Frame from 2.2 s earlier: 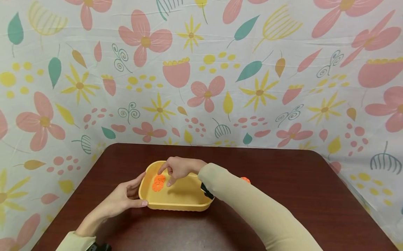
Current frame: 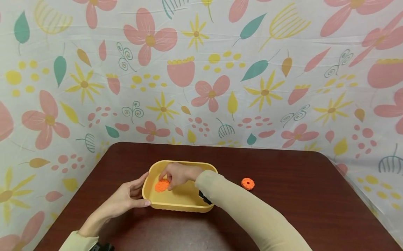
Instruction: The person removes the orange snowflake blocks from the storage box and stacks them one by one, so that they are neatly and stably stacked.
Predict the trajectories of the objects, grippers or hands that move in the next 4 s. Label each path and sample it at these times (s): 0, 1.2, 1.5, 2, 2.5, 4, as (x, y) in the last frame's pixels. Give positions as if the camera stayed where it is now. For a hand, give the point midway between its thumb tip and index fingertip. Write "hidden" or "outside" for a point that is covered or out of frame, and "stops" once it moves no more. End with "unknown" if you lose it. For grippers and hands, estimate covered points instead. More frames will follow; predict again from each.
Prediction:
orange snowflake block: (164, 185) (165, 181) (170, 177) (186, 168) (198, 169) (248, 178)
right hand: (170, 186) (171, 183) (177, 177) (192, 170) (204, 170) (255, 178)

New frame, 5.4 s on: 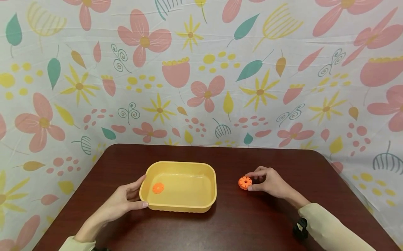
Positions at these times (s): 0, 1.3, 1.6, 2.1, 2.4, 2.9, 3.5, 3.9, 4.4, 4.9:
right hand: (253, 183) (252, 183) (252, 181) (233, 176) (213, 178) (188, 181) (174, 182) (169, 181) (166, 186) (164, 188)

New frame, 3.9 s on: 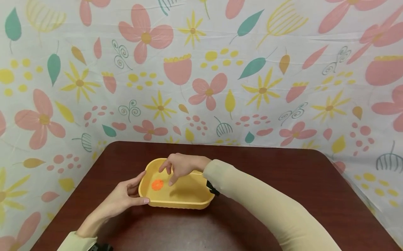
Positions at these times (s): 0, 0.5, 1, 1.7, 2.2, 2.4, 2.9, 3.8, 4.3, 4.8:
orange snowflake block: (157, 185) (157, 185) (157, 185) (158, 187) (159, 187) (159, 187) (159, 187) (160, 187) (158, 183) (164, 179)
right hand: (170, 179) (167, 185) (164, 186) (166, 188) (165, 189) (166, 189) (165, 189) (166, 190) (165, 184) (171, 181)

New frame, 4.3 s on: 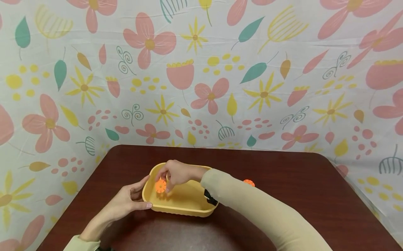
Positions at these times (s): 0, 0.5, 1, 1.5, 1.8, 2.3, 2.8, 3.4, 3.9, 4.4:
orange snowflake block: (161, 186) (167, 183) (182, 177) (202, 174) (221, 174) (243, 176) (251, 181) (251, 184) stops
right hand: (167, 188) (173, 184) (188, 178) (208, 176) (226, 175) (248, 177) (258, 182) stops

